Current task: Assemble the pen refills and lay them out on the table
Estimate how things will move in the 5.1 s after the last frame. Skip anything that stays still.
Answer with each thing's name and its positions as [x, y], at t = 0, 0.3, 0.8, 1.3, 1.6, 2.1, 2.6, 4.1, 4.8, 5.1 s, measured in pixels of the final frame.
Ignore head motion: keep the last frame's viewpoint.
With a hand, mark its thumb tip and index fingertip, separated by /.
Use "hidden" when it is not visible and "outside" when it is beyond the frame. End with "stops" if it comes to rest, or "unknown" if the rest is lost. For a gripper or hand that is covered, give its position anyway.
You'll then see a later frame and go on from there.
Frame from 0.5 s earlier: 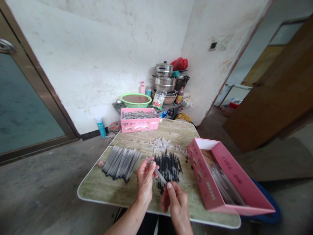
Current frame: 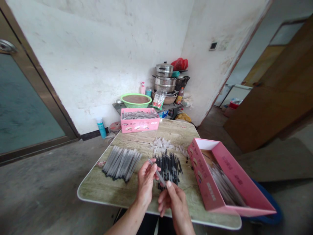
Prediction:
translucent pen barrel: [158, 174] [171, 170] [173, 171] [169, 173] [164, 172] [169, 172] [164, 174] [159, 176] hidden hidden
small clear pen cap: hidden hidden hidden [155, 148] [153, 152] [155, 157] [156, 158] [154, 161] hidden hidden
left hand: [157, 165]/[157, 161] [155, 154]/[155, 150] [156, 150]/[158, 147] [156, 147]/[158, 146] [154, 152]/[154, 151] [155, 158]/[156, 157] [155, 159]/[156, 157] [155, 157]/[156, 160] unknown
right hand: [168, 182]/[161, 189] [176, 183]/[172, 189] [179, 184]/[175, 193] [175, 186]/[173, 197] [170, 184]/[168, 187] [174, 184]/[171, 189] [172, 189]/[170, 191] [168, 189]/[163, 195] [176, 187]/[173, 194] [181, 189]/[177, 192]

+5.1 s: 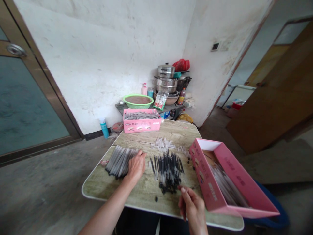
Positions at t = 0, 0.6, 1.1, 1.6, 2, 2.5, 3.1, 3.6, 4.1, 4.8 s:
black ink refill: [190, 189] [190, 189] [188, 193] [188, 191] [189, 189] [186, 186] [180, 181] [179, 180] [173, 179] [172, 194]
left hand: [144, 161]/[147, 158] [153, 170]/[156, 170] [153, 170]/[155, 173] [157, 185]/[157, 187] [160, 184]/[162, 186] [175, 181]/[177, 178] [174, 181]/[174, 181] [175, 180]/[174, 180] [172, 175]/[171, 176] [175, 188]/[176, 188]
right hand: [182, 188]/[179, 191] [177, 194]/[174, 194] [196, 200]/[189, 194] [193, 199]/[185, 201] [187, 187]/[187, 192] [184, 180]/[186, 186] [223, 177]/[221, 175] [223, 187]/[221, 187] unknown

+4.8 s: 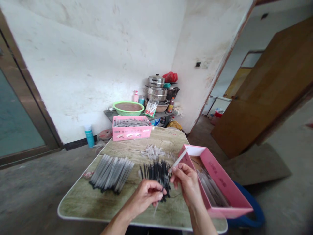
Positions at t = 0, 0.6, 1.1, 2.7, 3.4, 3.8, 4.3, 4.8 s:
translucent pen barrel: [178, 161] [163, 174] [152, 182] [142, 177] [147, 177] stops
black pen tip: hidden hidden hidden hidden [168, 187] [161, 191] [158, 188] [158, 188]
left hand: [164, 195]/[165, 195] [161, 184]/[161, 178] [153, 174]/[154, 177] [142, 170]/[142, 168] [147, 171]/[147, 169] [149, 172]/[148, 169] stops
right hand: [174, 167]/[174, 172] [161, 179]/[162, 188] [157, 195]/[157, 202] [168, 190]/[167, 192] [172, 188]/[168, 184] [164, 192]/[163, 189] [158, 191]/[159, 189] [158, 191]/[159, 190]

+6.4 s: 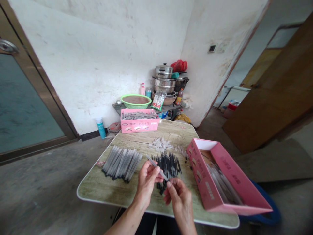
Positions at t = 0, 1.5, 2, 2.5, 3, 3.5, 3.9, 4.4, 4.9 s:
translucent pen barrel: [158, 169] [171, 168] [175, 170] [171, 171] [164, 173] [163, 173] [161, 174] stops
small clear pen cap: hidden hidden hidden [154, 146] [154, 153] [157, 157] [155, 160] stops
left hand: [159, 167]/[157, 164] [158, 158]/[159, 155] [152, 150]/[154, 150] [154, 149]/[155, 148] [154, 155]/[154, 153] [156, 156]/[158, 154] [155, 157]/[157, 156] stops
right hand: [168, 182]/[167, 186] [177, 181]/[175, 190] [182, 184]/[180, 192] [179, 185]/[177, 193] [172, 187]/[172, 198] [169, 186]/[167, 186] [168, 189]/[165, 188] [163, 190]/[160, 194] [165, 189]/[160, 195]

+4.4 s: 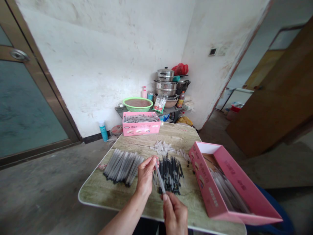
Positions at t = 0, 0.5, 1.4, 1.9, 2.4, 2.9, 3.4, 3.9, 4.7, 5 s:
translucent pen barrel: [160, 179] [160, 178] [160, 179] [162, 176] [135, 169] hidden hidden hidden hidden hidden
left hand: [156, 159]/[158, 158] [156, 158]/[157, 158] [156, 159]/[158, 158] [160, 162]/[162, 157] [144, 163]/[145, 161] [148, 158]/[150, 154] [151, 157]/[152, 158] [155, 169]/[156, 167] [154, 157]/[156, 153] [155, 164]/[158, 162]
right hand: [165, 195]/[161, 200] [166, 194]/[162, 201] [168, 195]/[161, 201] [167, 192]/[162, 199] [174, 191]/[174, 205] [175, 191]/[172, 197] [176, 192]/[172, 198] [174, 191]/[173, 201] [184, 193]/[183, 201] [221, 185]/[220, 185]

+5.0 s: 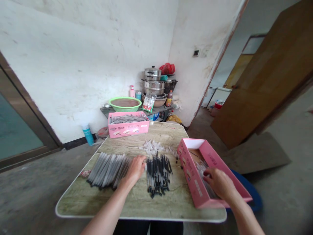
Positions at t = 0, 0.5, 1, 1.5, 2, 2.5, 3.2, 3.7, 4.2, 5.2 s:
translucent pen barrel: hidden hidden hidden [166, 160] [144, 161] [144, 161] [143, 161] [144, 162] [144, 162] [173, 162]
left hand: [144, 164]/[147, 162] [143, 167]/[146, 167] [147, 164]/[149, 159] [151, 165]/[156, 162] [147, 161]/[147, 166] [145, 159]/[147, 162] [141, 157]/[145, 159] [143, 158]/[146, 160] [143, 158]/[145, 160] [145, 156]/[148, 153]

